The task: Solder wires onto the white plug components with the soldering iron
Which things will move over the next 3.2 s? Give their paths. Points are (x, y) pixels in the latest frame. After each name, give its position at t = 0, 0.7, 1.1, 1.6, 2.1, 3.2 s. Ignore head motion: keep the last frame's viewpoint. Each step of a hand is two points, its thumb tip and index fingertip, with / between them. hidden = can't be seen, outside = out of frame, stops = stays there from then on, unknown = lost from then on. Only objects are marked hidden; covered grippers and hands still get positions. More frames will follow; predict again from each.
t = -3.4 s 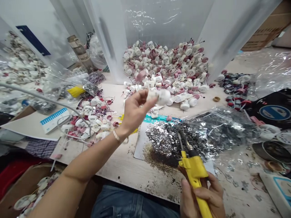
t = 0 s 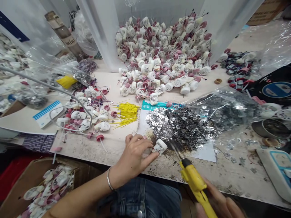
yellow soldering iron: (193, 179) (174, 151) (183, 170) (178, 168) hidden (176, 133)
white plug component with pink cap: (160, 147) (158, 156) (158, 155) (158, 156) (159, 156) (152, 160)
left hand: (157, 154)/(154, 149) (154, 142)/(155, 143) (153, 140)/(153, 142) (153, 137)/(152, 143) (154, 137)/(153, 143) (142, 120)/(144, 120)
right hand: (193, 196)/(199, 182) (167, 160)/(172, 168) (189, 187)/(188, 174) (186, 185)/(183, 172) unknown

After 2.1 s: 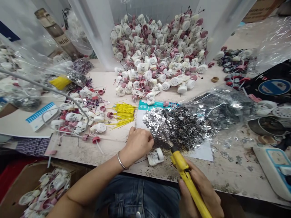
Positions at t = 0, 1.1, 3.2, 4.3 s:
white plug component with pink cap: (156, 157) (148, 161) stops
left hand: (150, 138)/(150, 144) (138, 120)/(140, 121) (152, 148)/(151, 150) (144, 147)/(146, 150)

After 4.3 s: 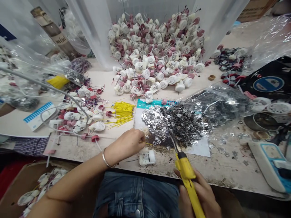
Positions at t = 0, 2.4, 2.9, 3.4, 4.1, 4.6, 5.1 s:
yellow soldering iron: hidden hidden hidden (163, 155) (189, 149) (187, 149) (185, 149)
white plug component with pink cap: (147, 157) (146, 147) (146, 147) (146, 148) (87, 161) hidden hidden
short yellow wire: (149, 144) (138, 148) (139, 149) (140, 150) hidden hidden hidden
left hand: (143, 144)/(144, 147) (139, 152)/(141, 158) (139, 152)/(141, 158) (139, 152)/(141, 158) (86, 172)/(88, 157) (162, 161)/(157, 161) (151, 139)/(147, 142)

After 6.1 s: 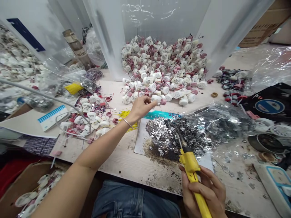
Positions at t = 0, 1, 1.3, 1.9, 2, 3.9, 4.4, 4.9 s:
yellow soldering iron: (190, 165) (155, 150) (153, 148) (151, 146) (153, 146) hidden hidden (169, 166)
white plug component with pink cap: (156, 100) (143, 160) (140, 164) (138, 161) (141, 159) (148, 155) stops
left hand: (156, 102)/(151, 107) (128, 165)/(129, 156) (141, 181)/(141, 164) (145, 173)/(146, 160) (140, 174)/(143, 167) (142, 159)/(141, 165) (141, 159)/(140, 165) (145, 165)/(141, 158)
right hand: (183, 172)/(188, 188) (152, 161)/(153, 165) (147, 159)/(151, 164) (145, 159)/(150, 163) (147, 158)/(151, 162) unknown

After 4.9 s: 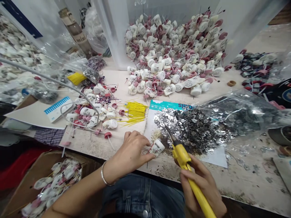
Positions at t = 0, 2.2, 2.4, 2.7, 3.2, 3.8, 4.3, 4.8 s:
yellow soldering iron: (182, 158) hidden (201, 173) (172, 147) (175, 158) (179, 173) (177, 171) (181, 163)
white plug component with pink cap: (157, 148) (161, 150) (161, 151) (160, 153) (155, 157) (155, 159) stops
left hand: (155, 156)/(151, 149) (154, 155)/(153, 156) (158, 164)/(154, 148) (152, 151)/(153, 154) (153, 142)/(152, 145) stops

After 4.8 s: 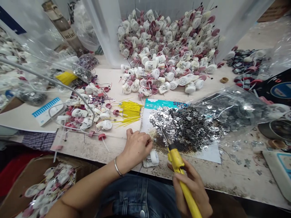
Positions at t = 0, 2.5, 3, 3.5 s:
yellow soldering iron: (176, 162) (199, 174) (163, 153) (171, 142)
white plug component with pink cap: (151, 159) (153, 161) (152, 158) (157, 151)
short yellow wire: hidden (163, 144) (155, 144) (149, 154)
left hand: (151, 142)/(149, 146) (158, 145)/(159, 149) (151, 146)/(158, 142) (153, 156)/(154, 159)
right hand: (175, 179)/(173, 176) (191, 188)/(195, 190) (158, 164)/(160, 168) (162, 151)/(166, 155)

